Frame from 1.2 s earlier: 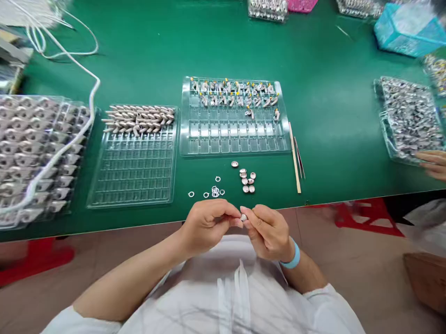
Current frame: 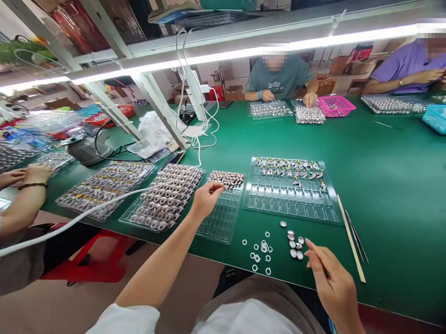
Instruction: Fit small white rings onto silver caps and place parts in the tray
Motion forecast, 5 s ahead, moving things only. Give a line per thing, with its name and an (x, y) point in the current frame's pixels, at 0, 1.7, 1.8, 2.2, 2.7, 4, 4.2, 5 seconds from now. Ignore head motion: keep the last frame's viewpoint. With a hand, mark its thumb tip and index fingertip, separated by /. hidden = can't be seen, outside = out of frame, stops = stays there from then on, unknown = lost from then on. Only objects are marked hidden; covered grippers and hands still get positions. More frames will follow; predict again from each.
silver stem housing with yellow ribbon: (263, 171) (262, 169) (265, 171) (281, 182) (303, 271) (300, 269) (301, 263) (298, 265)
left hand: (222, 188)/(223, 188) (264, 168)/(262, 164) unknown
right hand: (313, 261)/(307, 243) (310, 262)/(302, 247) (310, 262)/(301, 246) (317, 261)/(309, 245) (306, 279)/(302, 271) (298, 282)/(300, 272) (297, 286)/(306, 270) (302, 274)/(300, 272)

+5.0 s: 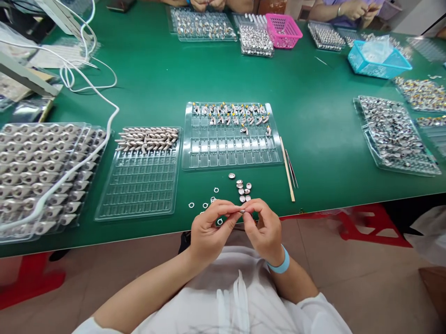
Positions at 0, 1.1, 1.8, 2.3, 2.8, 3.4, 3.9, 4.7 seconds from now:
silver stem housing with yellow ribbon: (242, 212) (243, 215) (239, 226) (251, 217) (255, 211) (241, 221) (248, 218) (245, 214)
round silver cap: (232, 175) (232, 175) (232, 175) (232, 176) (236, 188) (235, 202) (235, 216) (241, 214)
left hand: (237, 217)/(240, 211) (236, 218)/(240, 221) (227, 209)/(229, 214) (228, 180)/(230, 177) (233, 192)/(235, 190) (237, 213)/(245, 202) (238, 221)/(239, 213) (242, 217)/(247, 213)
right hand: (247, 216)/(245, 215) (248, 214)/(246, 218) (242, 222)/(243, 228) (256, 213)/(255, 219) (260, 212)/(259, 218) (248, 229)/(243, 228) (253, 222)/(253, 225) (249, 217)/(249, 220)

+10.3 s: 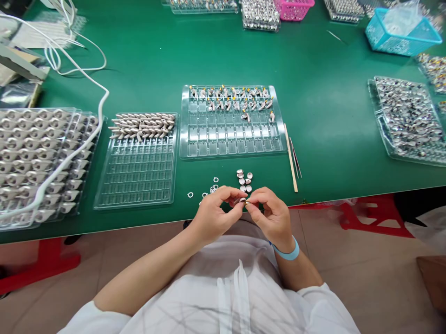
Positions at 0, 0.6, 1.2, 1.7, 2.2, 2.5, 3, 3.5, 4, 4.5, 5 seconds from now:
round silver cap: hidden hidden hidden (244, 218) (244, 214) (242, 212) (244, 215) (240, 205) (243, 206) stops
left hand: (242, 203)/(246, 199) (246, 204)/(247, 196) (246, 206)/(247, 200) (243, 210)/(252, 206) (245, 206)/(250, 203) (244, 204)/(246, 202) (242, 209)/(246, 206) (243, 195)/(242, 195) (245, 198)/(245, 198) (246, 205)/(246, 208) (248, 207)/(251, 205)

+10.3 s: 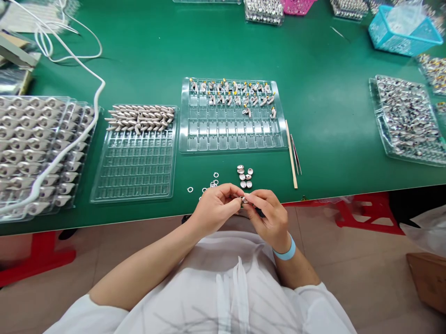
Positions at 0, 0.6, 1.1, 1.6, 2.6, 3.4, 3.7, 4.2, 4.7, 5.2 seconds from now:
left hand: (244, 201)/(245, 199) (244, 202)/(245, 200) (241, 205)/(246, 205) (243, 204)/(246, 204) (243, 200)/(244, 201) (243, 202)/(243, 197) (244, 201)/(237, 197) (243, 206)/(249, 200) (238, 206)/(249, 205) (236, 208)/(248, 208)

